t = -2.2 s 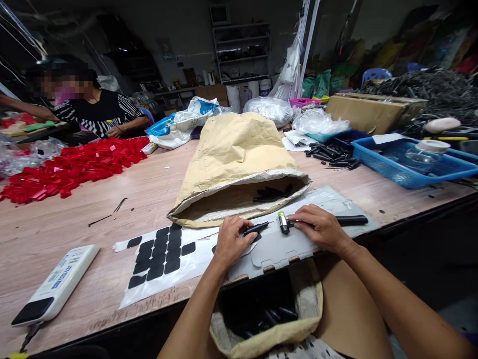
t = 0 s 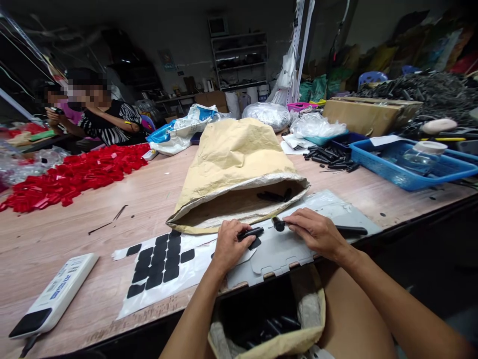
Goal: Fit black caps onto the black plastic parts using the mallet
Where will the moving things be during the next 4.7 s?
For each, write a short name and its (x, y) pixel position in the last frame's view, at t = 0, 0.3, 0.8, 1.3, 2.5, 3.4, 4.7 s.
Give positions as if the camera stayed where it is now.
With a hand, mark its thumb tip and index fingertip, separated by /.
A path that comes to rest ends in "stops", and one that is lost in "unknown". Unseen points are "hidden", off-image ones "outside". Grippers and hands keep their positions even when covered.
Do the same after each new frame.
small mallet with black handle: (320, 228) (295, 234) (307, 233) (316, 224) (318, 223) (304, 230) (318, 225)
black plastic part: (251, 232) (249, 233) (250, 231) (258, 245) hidden hidden hidden
black plastic part: hidden hidden hidden hidden (263, 201) (253, 232) (260, 242)
left hand: (253, 236)/(253, 231) (252, 236)/(254, 231) (252, 236)/(253, 229) (260, 252)/(261, 245) (262, 205)/(260, 202) (252, 237)/(254, 231) (258, 252)/(260, 244)
right hand: (292, 225)/(282, 221) (269, 229)/(258, 224) (278, 225)/(268, 220) (291, 224)/(283, 220) (290, 223)/(283, 220) (278, 223)/(267, 217) (292, 226)/(284, 224)

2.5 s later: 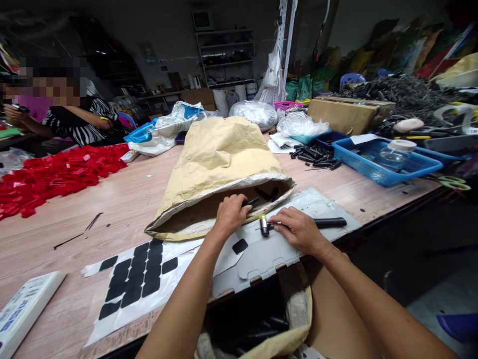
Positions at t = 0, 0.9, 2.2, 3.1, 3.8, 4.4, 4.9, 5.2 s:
small mallet with black handle: (303, 223) (289, 232) (303, 225) (304, 223) (304, 223) (286, 234) (286, 238) (303, 228)
black plastic part: (249, 202) (239, 236) (245, 247) hidden hidden hidden hidden hidden
black plastic part: hidden hidden hidden (263, 196) (238, 232) stops
left hand: (248, 207)/(247, 204) (239, 241)/(241, 234) (244, 257)/(245, 249) (259, 201)/(263, 190) (237, 238)/(236, 233) stops
right hand: (276, 225)/(269, 222) (263, 226)/(252, 221) (278, 228)/(271, 225) (279, 228)/(271, 224) (280, 228)/(271, 225) (260, 231)/(247, 224) (258, 230)/(246, 224) (271, 225)/(262, 222)

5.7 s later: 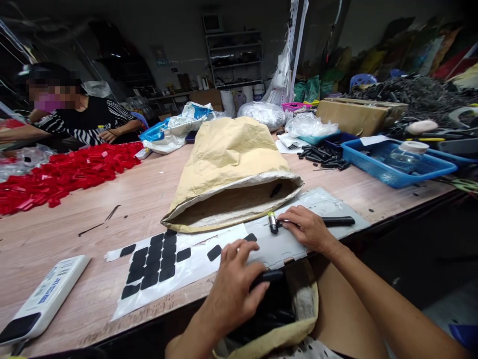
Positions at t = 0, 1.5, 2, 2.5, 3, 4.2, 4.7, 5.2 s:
small mallet with black handle: (312, 221) (312, 222) (292, 230) (301, 232) (316, 215) (319, 219) stops
large yellow paper sack: (232, 172) (232, 172) (232, 172) (232, 172) (232, 172) (230, 171) (235, 161) (225, 167)
black plastic part: (276, 188) (248, 231) (247, 232) (246, 232) (248, 234) hidden hidden hidden
left hand: (261, 279)/(264, 272) (250, 235)/(250, 228) (249, 237)/(250, 232) (249, 236)/(250, 230) (252, 239)/(252, 235) (239, 250)/(238, 236) (240, 252)/(235, 230) (245, 184)/(240, 172)
right hand: (284, 223)/(278, 220) (286, 221)/(278, 219) (265, 225)/(253, 220) (273, 223)/(262, 221) (291, 216)/(284, 214) (265, 174)/(261, 164) (257, 93)/(267, 95) (258, 103)/(256, 96)

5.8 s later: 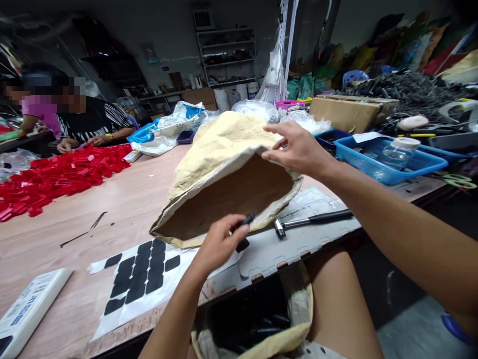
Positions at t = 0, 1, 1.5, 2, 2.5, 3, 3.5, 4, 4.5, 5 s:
small mallet with black handle: (314, 220) (317, 223) (289, 248) (298, 249) (309, 224) (309, 224) stops
black plastic part: (243, 222) (238, 242) (240, 240) (240, 239) (239, 243) hidden hidden hidden hidden hidden
left hand: (245, 225)/(247, 221) (242, 243)/(242, 238) (245, 244)/(243, 239) (244, 243)/(243, 237) (242, 246)/(244, 243) (247, 322)/(252, 305) (232, 250)/(235, 247) stops
right hand: (263, 152)/(262, 131) (294, 223)/(290, 222) (270, 242)/(252, 229) (279, 239)/(265, 227) (291, 223)/(283, 217) (290, 223)/(283, 217) (290, 224)/(283, 218) (291, 223)/(283, 218) (292, 224)/(282, 219) (250, 204)/(245, 167)

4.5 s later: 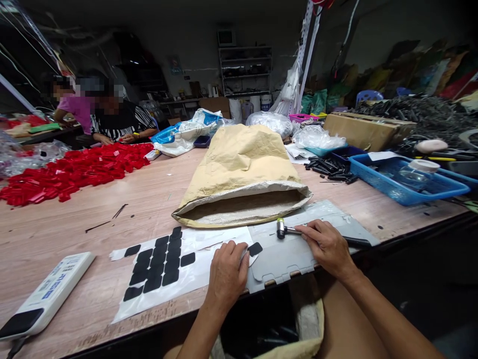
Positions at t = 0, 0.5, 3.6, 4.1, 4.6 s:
large yellow paper sack: (243, 175) (243, 175) hidden hidden outside
left hand: (245, 253)/(248, 249) (244, 254)/(248, 251) (246, 252)/(248, 247) (248, 252)/(250, 249) outside/(284, 336)
right hand: (306, 234)/(296, 228) (265, 210)/(262, 174) unknown

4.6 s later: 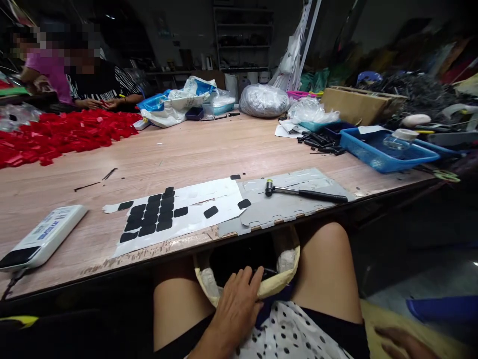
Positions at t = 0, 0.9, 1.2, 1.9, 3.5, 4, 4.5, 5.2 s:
left hand: (258, 300)/(265, 270) (244, 231)/(234, 196) (233, 174)/(190, 110) (226, 201)/(212, 182) (223, 153)/(184, 123) (227, 149)/(200, 123) (227, 135)/(211, 114) (238, 154)/(235, 156)
right hand: (377, 316)/(380, 314) (288, 251)/(294, 250) (286, 248)/(292, 245) (286, 265)/(280, 264) (279, 265)/(271, 260) (279, 266)/(273, 264) (280, 264)/(269, 253) (279, 265)/(267, 248)

